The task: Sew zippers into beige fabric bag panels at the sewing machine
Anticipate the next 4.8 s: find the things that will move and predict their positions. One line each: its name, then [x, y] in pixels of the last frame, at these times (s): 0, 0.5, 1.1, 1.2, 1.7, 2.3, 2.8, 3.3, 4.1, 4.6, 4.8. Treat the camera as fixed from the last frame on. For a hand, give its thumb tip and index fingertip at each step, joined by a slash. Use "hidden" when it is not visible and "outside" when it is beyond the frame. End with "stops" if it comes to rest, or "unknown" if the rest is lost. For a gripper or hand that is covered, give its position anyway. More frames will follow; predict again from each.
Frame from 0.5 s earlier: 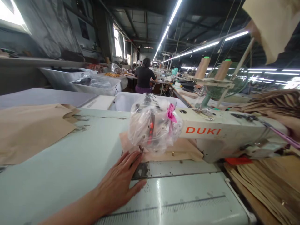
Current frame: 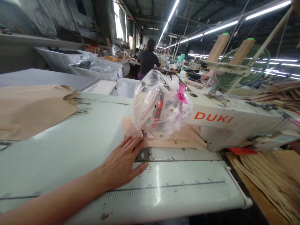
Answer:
beige fabric panel with zipper: [165, 137] [165, 137] [168, 137] [169, 137] [175, 136] [172, 137] [171, 136] [171, 135] [164, 136] [177, 191] [177, 186]
left hand: [146, 162]/[147, 141] [144, 163]/[146, 142] [140, 150]/[148, 146] [139, 147]/[148, 147] [143, 143]/[147, 143] [138, 146]/[146, 146] [139, 146]/[146, 144] [137, 146]/[146, 143] [137, 147]/[148, 144] unknown

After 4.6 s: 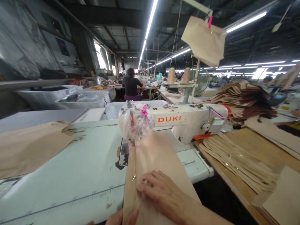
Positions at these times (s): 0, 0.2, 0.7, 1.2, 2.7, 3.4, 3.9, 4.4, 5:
beige fabric panel with zipper: [157, 172] [160, 172] [160, 171] [160, 167] [155, 158] [154, 158] [155, 161] [155, 158] [152, 161]
right hand: [146, 193]/[141, 193] [143, 178]/[139, 176] [151, 217]/[139, 199] [148, 195]/[141, 199] unknown

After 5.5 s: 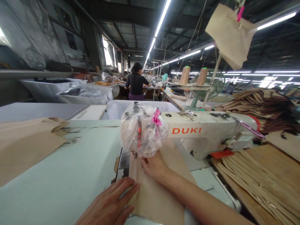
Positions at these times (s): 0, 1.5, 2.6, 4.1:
beige fabric panel with zipper: [160, 184] [158, 158] [165, 190] [164, 181]
left hand: [130, 204]/[140, 187] [135, 181]/[141, 160] [134, 184]/[138, 165] [134, 185]/[137, 161]
right hand: [142, 161]/[138, 156] [143, 169]/[136, 161] [139, 171]/[138, 157] [139, 167]/[137, 154]

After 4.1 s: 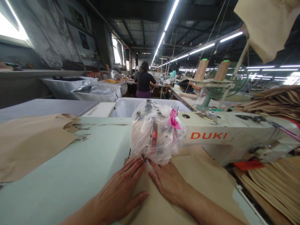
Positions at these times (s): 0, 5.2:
beige fabric panel with zipper: [178, 191] [12, 146]
right hand: [150, 172]/[147, 157] [150, 181]/[150, 171]

